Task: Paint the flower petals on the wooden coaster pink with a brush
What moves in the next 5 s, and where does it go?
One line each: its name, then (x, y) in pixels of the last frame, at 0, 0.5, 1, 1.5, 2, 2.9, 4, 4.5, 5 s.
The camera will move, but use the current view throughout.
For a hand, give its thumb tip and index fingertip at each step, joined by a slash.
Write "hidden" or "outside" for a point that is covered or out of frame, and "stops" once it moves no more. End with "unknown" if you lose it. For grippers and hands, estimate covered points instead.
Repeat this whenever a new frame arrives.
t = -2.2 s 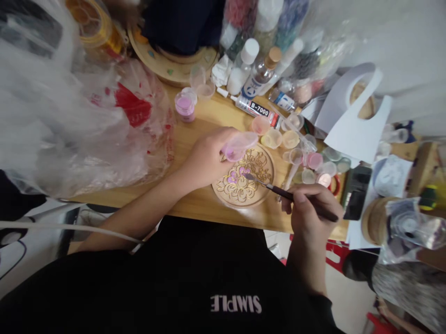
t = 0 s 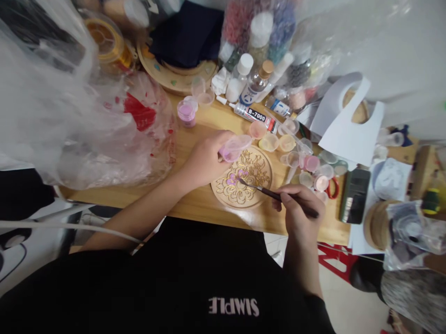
small clear lidded cup of pink paint: (231, 149) (231, 150) (233, 151) (232, 151) (232, 151) (228, 148) (233, 159) stops
dark-handled metal-tipped painting tool: (278, 197) (277, 197) (277, 199) (277, 197) (276, 194) (300, 199) (279, 181) (279, 179) (285, 181)
left hand: (229, 156)/(235, 149) (230, 156)/(236, 148) (230, 158)/(237, 149) (230, 158)/(237, 150) (229, 156)/(235, 149) (230, 155)/(233, 150) (234, 160)/(241, 159) (242, 168)/(242, 161) (245, 171)/(243, 162)
right hand: (279, 192)/(277, 194) (278, 193)/(276, 195) (278, 194)/(275, 197) (276, 193)/(274, 194) (277, 190)/(275, 191) (322, 192)/(301, 196) (273, 172)/(271, 180) (277, 171)/(273, 178) (284, 176)/(281, 178)

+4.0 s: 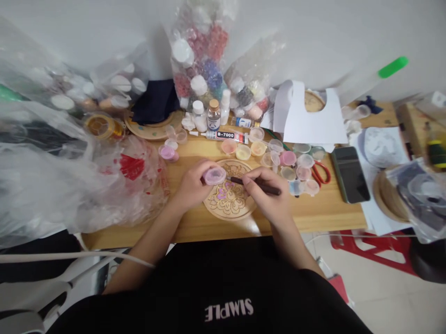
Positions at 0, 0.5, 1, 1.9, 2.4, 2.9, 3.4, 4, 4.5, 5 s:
dark-handled metal-tipped painting tool: (249, 184) (250, 182) (255, 182) (258, 188) (252, 183) (259, 185) (253, 180) (256, 180) (268, 185) (270, 191)
left hand: (215, 177)/(220, 174) (223, 182)/(221, 176) (225, 183)/(222, 176) (222, 183)/(222, 179) (225, 183)/(223, 177) (222, 183)/(223, 176) (225, 186)/(226, 179) (223, 185)/(224, 175) (220, 181)/(223, 174) (218, 178)/(219, 170)
right hand: (242, 178)/(243, 185) (246, 176)/(247, 183) (252, 178)/(253, 181) (251, 180)/(253, 191) (251, 174)/(253, 184) (255, 180)/(256, 188) (250, 171)/(251, 178) (256, 173)/(257, 179) (269, 176)/(270, 183) (269, 184)/(271, 190)

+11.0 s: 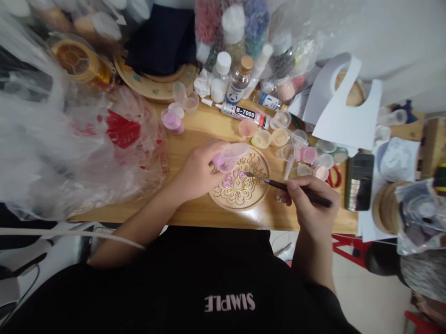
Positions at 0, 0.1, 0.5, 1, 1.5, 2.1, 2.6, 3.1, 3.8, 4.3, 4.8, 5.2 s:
dark-handled metal-tipped painting tool: (287, 187) (287, 188) (285, 187) (286, 187) (286, 188) (288, 189) (293, 190) (285, 190) (286, 183) (277, 178) (278, 178) (294, 187)
left hand: (228, 166)/(235, 150) (228, 166)/(235, 150) (228, 166)/(237, 151) (228, 167)/(238, 150) (228, 166)/(238, 151) (227, 167)/(237, 151) (227, 167)/(236, 151) (226, 170)/(236, 157) (230, 171)/(237, 163) (232, 172)/(237, 167) (236, 172)/(238, 162) (223, 158)/(228, 149)
right hand: (287, 182)/(284, 190) (286, 182)/(284, 190) (284, 180)/(282, 188) (285, 181)/(283, 188) (285, 181)/(283, 189) (287, 181)/(286, 190) (292, 182)/(291, 189) (279, 181)/(277, 187) (278, 170)/(276, 182) (273, 166)/(272, 177) (282, 168)/(280, 178) (300, 179)/(298, 186)

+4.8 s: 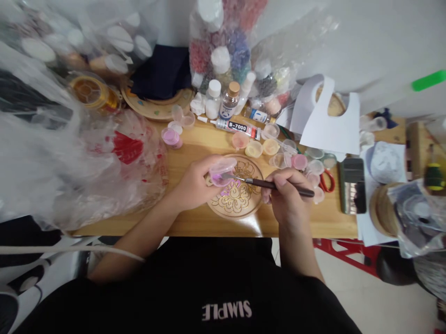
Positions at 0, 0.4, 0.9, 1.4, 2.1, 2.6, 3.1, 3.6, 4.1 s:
small clear lidded cup of pink paint: (222, 173) (217, 165) (218, 165) stops
dark-handled metal-tipped painting tool: (268, 185) (285, 192) (281, 196) (279, 196) (281, 199) (281, 198) (277, 196) (280, 198) (274, 201)
left hand: (231, 181)/(232, 172) (219, 168)/(223, 160) (219, 171)/(224, 160) (219, 171)/(224, 162) (222, 170)/(224, 161) (219, 172)/(226, 159) (220, 173)/(226, 160) (222, 173)/(226, 158) (222, 173)/(229, 155)
right hand: (271, 175)/(270, 184) (290, 184)/(289, 192) (282, 190)/(280, 195) (279, 190)/(278, 195) (279, 192)/(279, 198) (279, 192)/(279, 197) (275, 191)/(275, 195) (278, 192)/(278, 197) (270, 198)/(270, 202)

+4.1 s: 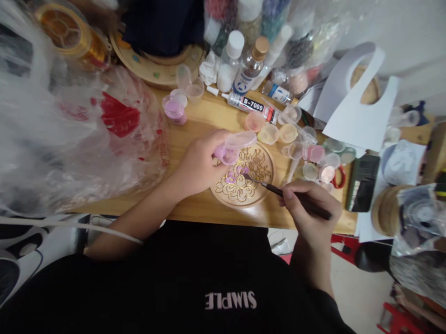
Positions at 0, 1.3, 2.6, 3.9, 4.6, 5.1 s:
small clear lidded cup of pink paint: (230, 150) (230, 151) (230, 152) (233, 157) (235, 164) (232, 160)
dark-handled metal-tipped painting tool: (286, 195) (282, 205) (292, 206) (281, 174) (288, 191) (283, 178)
left hand: (230, 158)/(241, 138) (229, 159)/(240, 139) (228, 159)/(238, 142) (237, 166)/(239, 161) stops
right hand: (282, 190)/(282, 195) (273, 205)/(272, 204) (282, 205)/(283, 204) (290, 161)/(276, 174) (287, 178)/(276, 190) (285, 163)/(275, 176)

